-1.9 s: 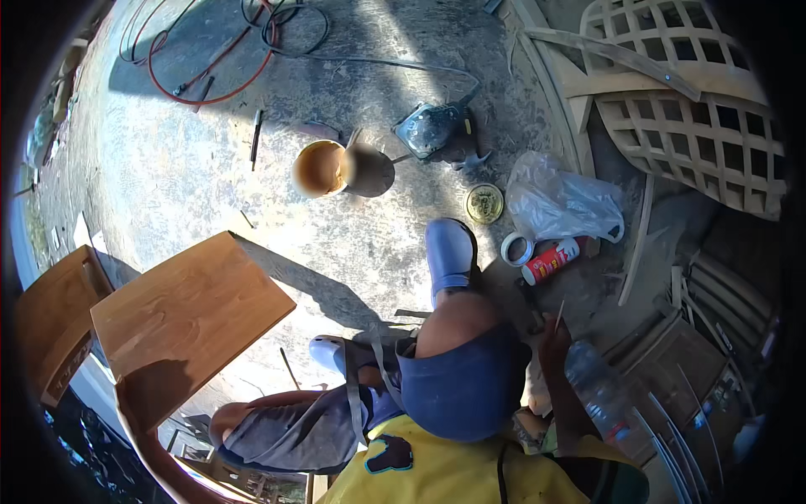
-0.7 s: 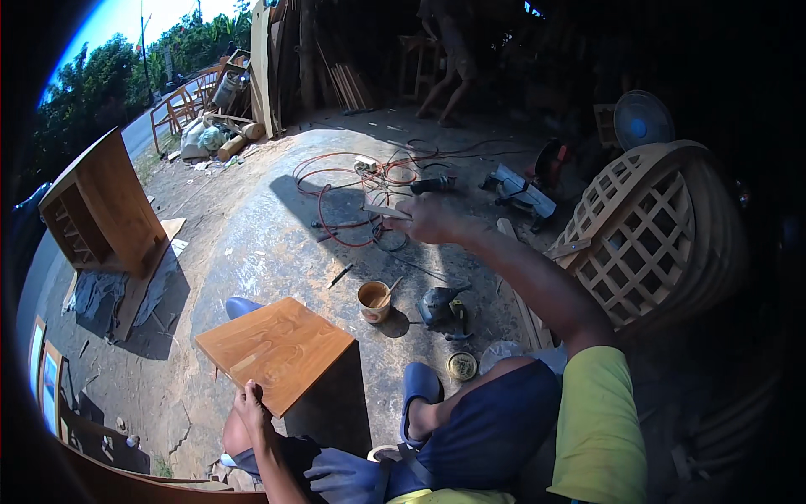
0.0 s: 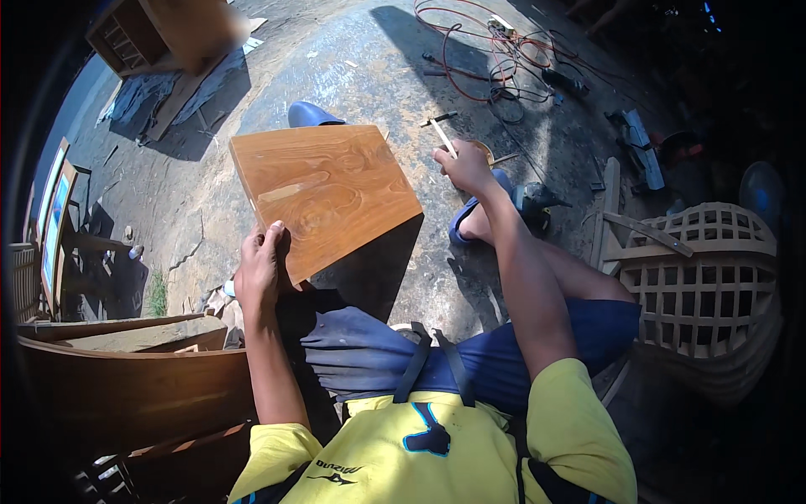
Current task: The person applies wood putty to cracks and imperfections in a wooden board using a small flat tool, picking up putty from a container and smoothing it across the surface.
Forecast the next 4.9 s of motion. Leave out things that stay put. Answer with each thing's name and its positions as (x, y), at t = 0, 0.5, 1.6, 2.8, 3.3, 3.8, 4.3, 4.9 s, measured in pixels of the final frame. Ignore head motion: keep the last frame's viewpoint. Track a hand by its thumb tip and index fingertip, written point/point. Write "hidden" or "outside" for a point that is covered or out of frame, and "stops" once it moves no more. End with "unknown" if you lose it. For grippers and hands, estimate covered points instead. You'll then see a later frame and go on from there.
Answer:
small flat pale putty spatula: (447, 142) (328, 191) (361, 139) (415, 189) (409, 189) (414, 182) (399, 184) (302, 199)
left hand: (277, 221)/(283, 228) (261, 241)/(243, 224) (263, 236)/(250, 220) (242, 232)/(236, 227) (244, 233)/(240, 227) (245, 233)/(240, 228) (253, 237)/(245, 226) (257, 243)/(248, 223)
right hand: (434, 150)/(442, 153) (313, 200)/(300, 189) (359, 148)/(350, 137) (418, 189)/(414, 182) (410, 194)/(406, 185) (419, 188)/(414, 180) (405, 192)/(397, 180) (290, 208)/(266, 204)

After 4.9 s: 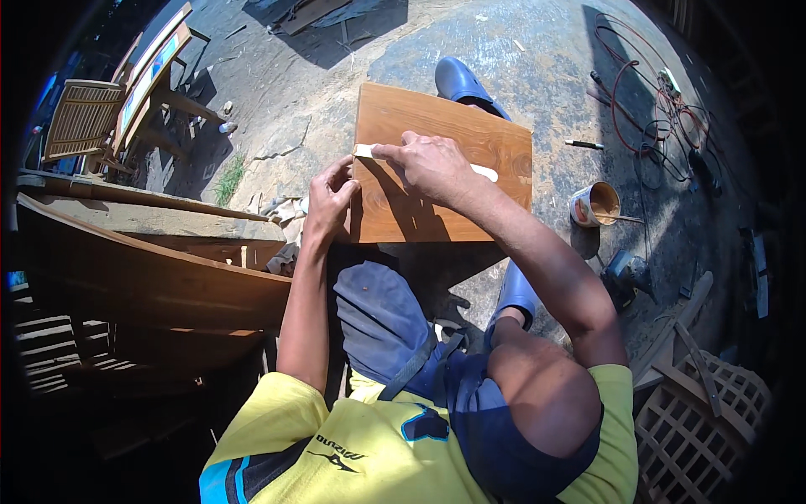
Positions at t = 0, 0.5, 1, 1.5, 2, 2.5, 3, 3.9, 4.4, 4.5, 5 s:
small flat pale putty spatula: (422, 161) (447, 173) (625, 230) (616, 216) (617, 221) (531, 205) (532, 205) (564, 215) (528, 205) (521, 203) (534, 202)
right hand: (405, 164)/(382, 149) (424, 173)/(410, 155) (613, 215)/(612, 213) (605, 205)/(605, 207) (621, 230)/(619, 225) (532, 210)/(531, 197) (534, 207)/(532, 198) (554, 205)/(545, 193) (530, 208)/(526, 197) (522, 208)/(520, 198) (534, 208)/(528, 193)

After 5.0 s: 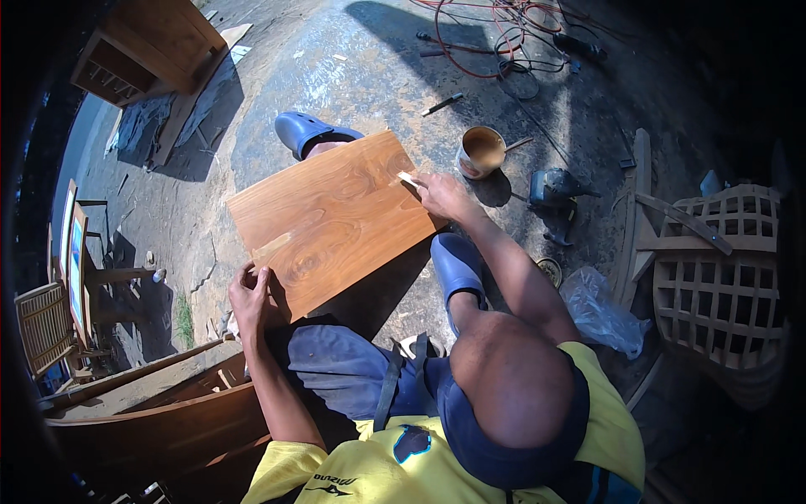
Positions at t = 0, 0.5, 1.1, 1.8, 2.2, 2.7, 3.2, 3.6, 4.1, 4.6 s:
rectangular wooden board: (334, 220) (333, 212) (321, 179) (229, 143) (256, 199) (308, 201) (319, 180) (331, 191) stops
small flat pale putty spatula: (421, 188) (432, 192) (460, 193) (577, 135) (529, 156) (512, 151) (510, 151) (447, 205) (415, 208) (431, 205)
left hand: (264, 268)/(255, 263) (263, 278)/(251, 245) (238, 257)/(249, 243) (137, 269)/(145, 236) (184, 267)/(194, 240) (242, 249)/(251, 231) (253, 222)/(264, 207) (265, 229)/(274, 207) (280, 234)/(289, 206) (279, 236)/(286, 205)
right hand: (422, 193)/(411, 183) (416, 194)/(426, 203) (430, 179)/(429, 187) (546, 111)/(525, 115) (522, 156)/(520, 148) (502, 151)/(501, 152) (521, 158)/(514, 153) (466, 210)/(450, 199) (431, 218)/(410, 197) (433, 219)/(404, 199)

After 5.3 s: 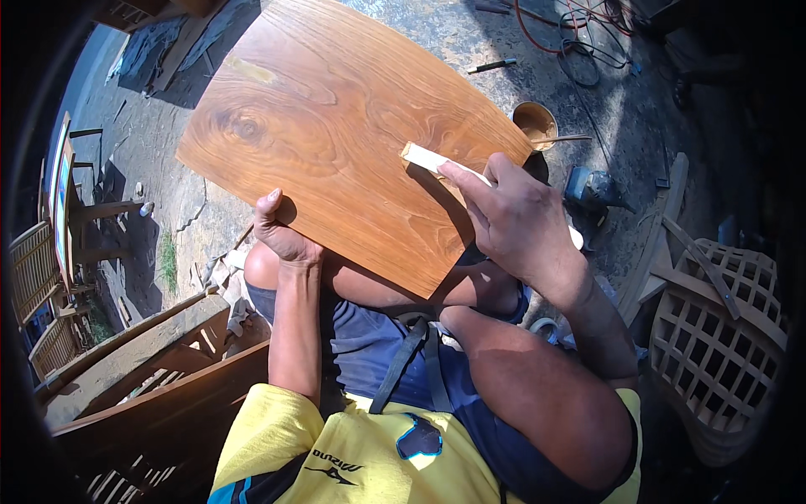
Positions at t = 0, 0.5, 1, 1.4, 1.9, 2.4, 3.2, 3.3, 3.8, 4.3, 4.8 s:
rectangular wooden board: (355, 136) (352, 134) (352, 145) (347, 135) (348, 124) (343, 126) (329, 137) (332, 135) (331, 132) (342, 132) (347, 126)
small flat pale putty spatula: (485, 188) (453, 186) (459, 181) (480, 191) (441, 165) (464, 174) (518, 203) (534, 201) (524, 208) (557, 200) (580, 175)
left hand: (275, 193)/(288, 150) (283, 200)/(297, 150) (275, 192)/(281, 155) (273, 203)/(283, 157) (284, 199)/(299, 150) (282, 201)/(291, 154) (246, 205)/(251, 167) (241, 202)/(247, 170) (238, 205)/(243, 170) (249, 204)/(254, 169) (262, 200)/(271, 157)
right hand: (476, 200)/(452, 170) (462, 205)/(434, 175) (457, 189)/(430, 158) (494, 214)/(477, 185) (445, 179)/(419, 152) (450, 176)/(432, 153) (523, 224)/(509, 201) (540, 222)/(529, 191) (527, 229)/(515, 199) (554, 205)/(553, 176) (561, 153)/(553, 136)

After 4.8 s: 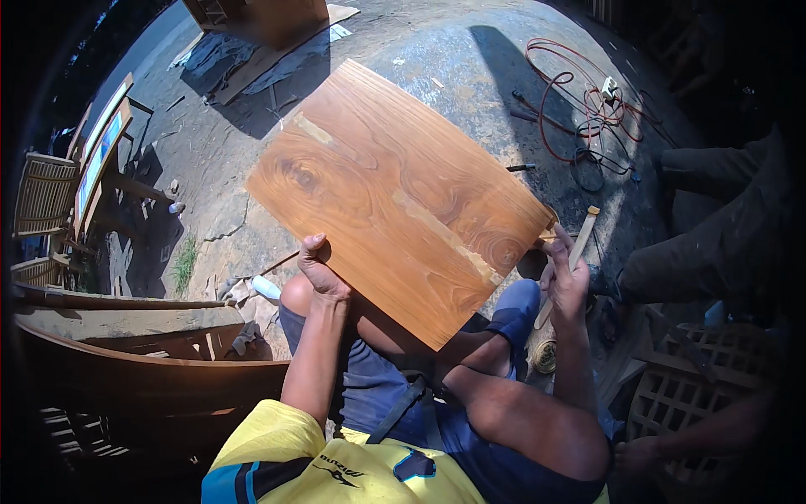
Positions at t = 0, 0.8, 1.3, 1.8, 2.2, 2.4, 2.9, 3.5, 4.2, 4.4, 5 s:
rectangular wooden board: (399, 198) (389, 194) (403, 206) (401, 208) (402, 210) (399, 208) (392, 208) (415, 222) (430, 221) (432, 225) (435, 231)
small flat pale putty spatula: (570, 261) (456, 200) (459, 184) (481, 226) (480, 220) (488, 233) (458, 216) (465, 230) (491, 208) (495, 214) (494, 174)
left hand: (318, 237)/(331, 205) (349, 255)/(371, 215) (357, 257)/(381, 218) (356, 255)/(377, 217) (357, 258)/(381, 218) (351, 251)/(372, 210) (345, 257)/(368, 211) (351, 234)/(371, 207) (375, 268)/(402, 229) (382, 272)/(412, 233) (382, 276)/(413, 235)
right hand: (558, 243)/(553, 230) (453, 211)/(437, 176) (452, 195)/(439, 168) (466, 227)/(455, 208) (459, 213)/(457, 204) (474, 233)/(466, 214) (443, 219)/(434, 197) (438, 231)/(443, 228) (488, 220)/(481, 192) (481, 215)/(475, 189) (479, 170)/(470, 149)

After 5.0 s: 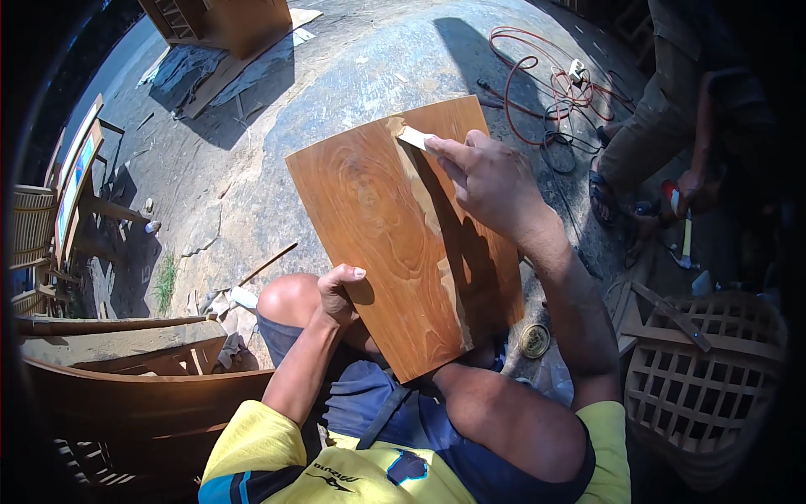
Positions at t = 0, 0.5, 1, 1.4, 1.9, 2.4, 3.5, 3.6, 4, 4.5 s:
rectangular wooden board: (409, 227) (421, 238) (414, 236) (394, 220) (388, 220) (378, 215) (371, 210) (366, 212) (361, 211) (357, 208)
small flat pale putty spatula: (463, 165) (478, 98) (508, 129) (470, 212) (477, 241) (453, 241) (512, 253) (507, 266) (502, 273) (502, 274)
left hand: (359, 276)/(387, 233) (367, 290)/(394, 250) (362, 283)/(390, 244) (346, 268)/(370, 228) (331, 256)/(352, 216) (329, 258)/(347, 215) (298, 242)/(308, 212) (290, 243)/(298, 215) (285, 244)/(292, 220) (285, 244)/(292, 222)
right hand: (448, 162)/(438, 142) (465, 98)/(452, 90) (462, 116)/(455, 108) (467, 217)/(459, 192) (480, 247)/(470, 222) (438, 242)/(429, 218) (511, 258)/(507, 236) (508, 272)/(505, 249) (500, 282)/(494, 261) (502, 280)/(496, 262)

